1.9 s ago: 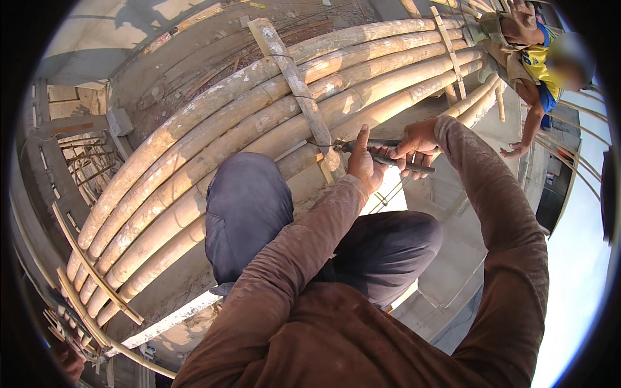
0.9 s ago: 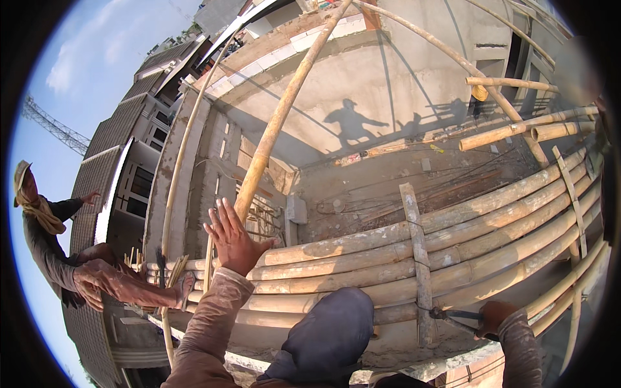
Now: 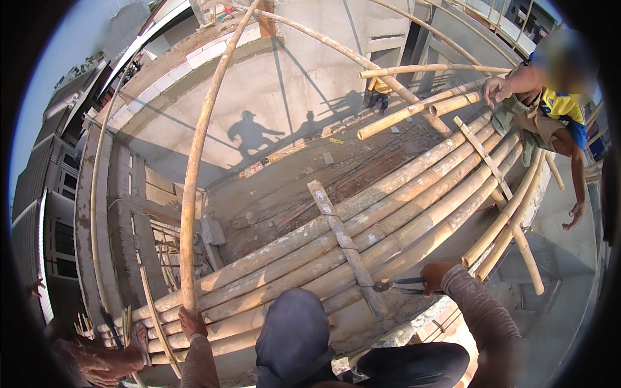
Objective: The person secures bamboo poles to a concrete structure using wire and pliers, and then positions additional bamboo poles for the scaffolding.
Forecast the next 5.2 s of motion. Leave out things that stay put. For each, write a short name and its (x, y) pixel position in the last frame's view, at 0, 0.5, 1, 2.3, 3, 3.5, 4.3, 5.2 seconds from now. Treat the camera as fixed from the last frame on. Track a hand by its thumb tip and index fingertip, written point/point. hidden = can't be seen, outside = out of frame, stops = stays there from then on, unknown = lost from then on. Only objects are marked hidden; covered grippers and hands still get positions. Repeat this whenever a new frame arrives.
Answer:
long bamboo pole: (202, 131) (173, 202) (161, 176) hidden hidden hidden hidden hidden
left hand: (199, 312)/(183, 307) (189, 321)/(174, 318) (175, 319)/(158, 314) (393, 325)/(393, 317) (402, 270)/(408, 272) (408, 270)/(417, 276) (399, 259)/(412, 266) (407, 271)/(417, 279)
right hand: (427, 298)/(429, 284) (433, 294)/(434, 283) (428, 292)/(431, 277) (424, 304)/(427, 297) (431, 284)/(425, 272) (421, 296)/(435, 299) (422, 285)/(439, 284) (423, 291)/(441, 295)

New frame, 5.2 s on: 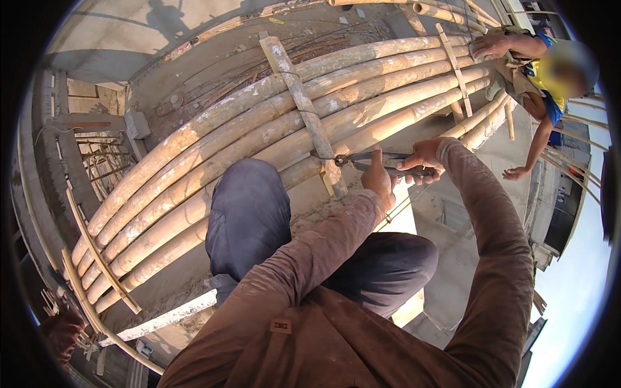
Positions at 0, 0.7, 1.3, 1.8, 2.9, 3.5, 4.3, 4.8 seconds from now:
dark metal pliers: (380, 164) (409, 151) (456, 108) (476, 122) (489, 116) hidden hidden hidden
left hand: (377, 146)/(382, 158) (370, 155)/(365, 154) (252, 160)/(241, 146) (318, 175)/(308, 155) (324, 177)/(310, 163) (320, 160)/(312, 145) (206, 170)/(184, 157) (210, 170)/(189, 154)
right hand: (396, 171)/(412, 180) (415, 178)/(406, 160) (445, 110)/(439, 113) (470, 120)/(465, 122) (482, 108)/(473, 106) (430, 102)/(425, 100) (292, 176)/(307, 137) (338, 132)/(369, 109)

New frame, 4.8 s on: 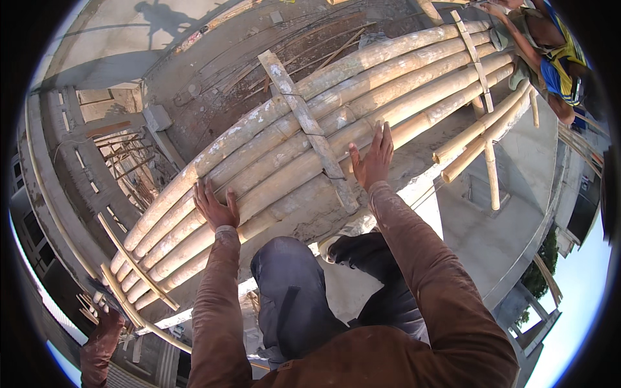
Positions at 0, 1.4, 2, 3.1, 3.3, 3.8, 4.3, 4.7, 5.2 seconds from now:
short split bamboo slats: (133, 265) (133, 265) (133, 265) (133, 265) (133, 265) (133, 265) (138, 271) (168, 214) (193, 191)
left hand: (229, 190)/(208, 178) (332, 161)/(272, 159) (326, 163)/(266, 161) (326, 158)/(277, 157) (328, 150)/(286, 147) (289, 216)/(284, 206) (154, 276)/(152, 285) (202, 233)/(195, 236) (232, 204)/(208, 218)
right hand: (348, 147)/(379, 123) (361, 116)/(413, 106) (358, 121)/(408, 107) (281, 139)/(294, 99) (231, 173)/(225, 127) (249, 178)/(228, 136) (235, 194)/(220, 141) (235, 196)/(220, 142) (230, 186)/(224, 139)

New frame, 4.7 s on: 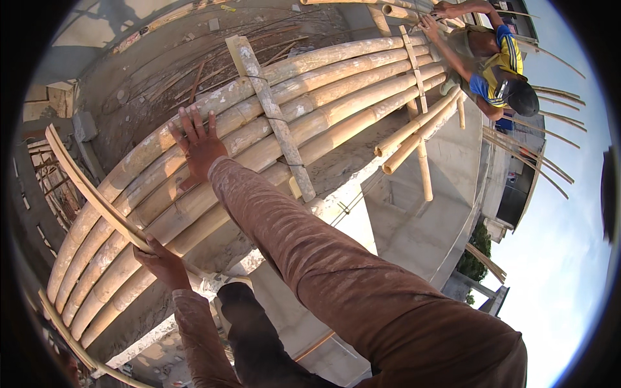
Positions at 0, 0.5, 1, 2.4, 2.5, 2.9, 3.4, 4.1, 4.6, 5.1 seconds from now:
short split bamboo slats: (109, 211) (134, 184) (128, 197) (196, 324) (197, 329) (223, 307) (214, 303) (224, 301) (176, 272) (149, 248)
left hand: (147, 237)/(137, 243) (178, 201)/(151, 220) (162, 211)/(138, 230) (244, 354)/(225, 359) (248, 355)/(231, 360) (275, 338)/(262, 347) (273, 334)/(252, 342) (284, 329)/(260, 337) (224, 319)/(215, 319) (193, 310)/(191, 308)
right hand: (184, 189)/(173, 123) (181, 175)/(179, 120) (280, 152)/(307, 123) (372, 194)/(368, 188) (383, 202)/(374, 199) (414, 202)/(406, 201) (428, 196)/(417, 194) (436, 198)/(425, 195) (441, 209)/(430, 205) (440, 233)/(429, 228)

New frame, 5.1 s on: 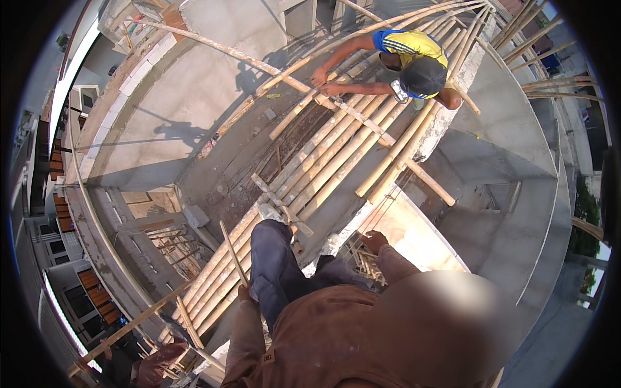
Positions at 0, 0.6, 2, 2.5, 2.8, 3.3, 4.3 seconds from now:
short split bamboo slats: (234, 256) (215, 243) (275, 141) (292, 170) (297, 196) (354, 167) (378, 255)
left hand: (247, 276)/(250, 280) (231, 267)/(231, 272) (300, 181)/(307, 179) (323, 203)/(325, 202) (324, 208)/(328, 208) (363, 211)/(356, 203) unknown
right hand: (359, 238)/(365, 235) (361, 252)/(370, 251) (315, 244)/(322, 208) (334, 251)/(344, 226) (342, 260)/(349, 233) (358, 245)/(372, 229) (367, 284)/(375, 286)

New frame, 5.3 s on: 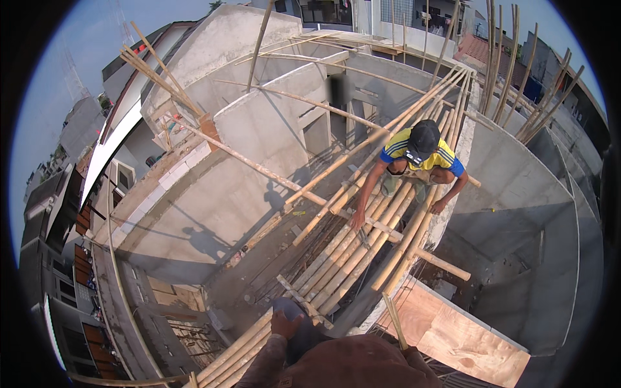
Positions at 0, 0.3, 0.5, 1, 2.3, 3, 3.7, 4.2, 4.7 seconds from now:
dark metal pliers: (363, 236) (363, 236) (363, 236) (363, 236) (363, 236) (363, 236) (363, 236) (363, 236) (348, 241)
short split bamboo slats: (395, 322) (375, 286) (339, 257) (281, 270) (262, 311) (264, 310) (264, 316) (256, 350) (253, 358)
left hand: (302, 318)/(279, 311) (329, 302)/(314, 294) (347, 304)/(337, 298) (324, 284)/(333, 287) (263, 302)/(275, 305) (262, 302)/(276, 302) (261, 306)/(274, 310) (245, 342)/(256, 344) (241, 348)/(248, 350)
right hand: (393, 353)/(404, 352) (387, 327)/(397, 321) (369, 313)/(378, 298) (339, 317)/(347, 284) (383, 334)/(390, 333) (384, 332)/(391, 331) (379, 345)/(390, 344) (357, 307)/(363, 302) (358, 260)/(366, 252)

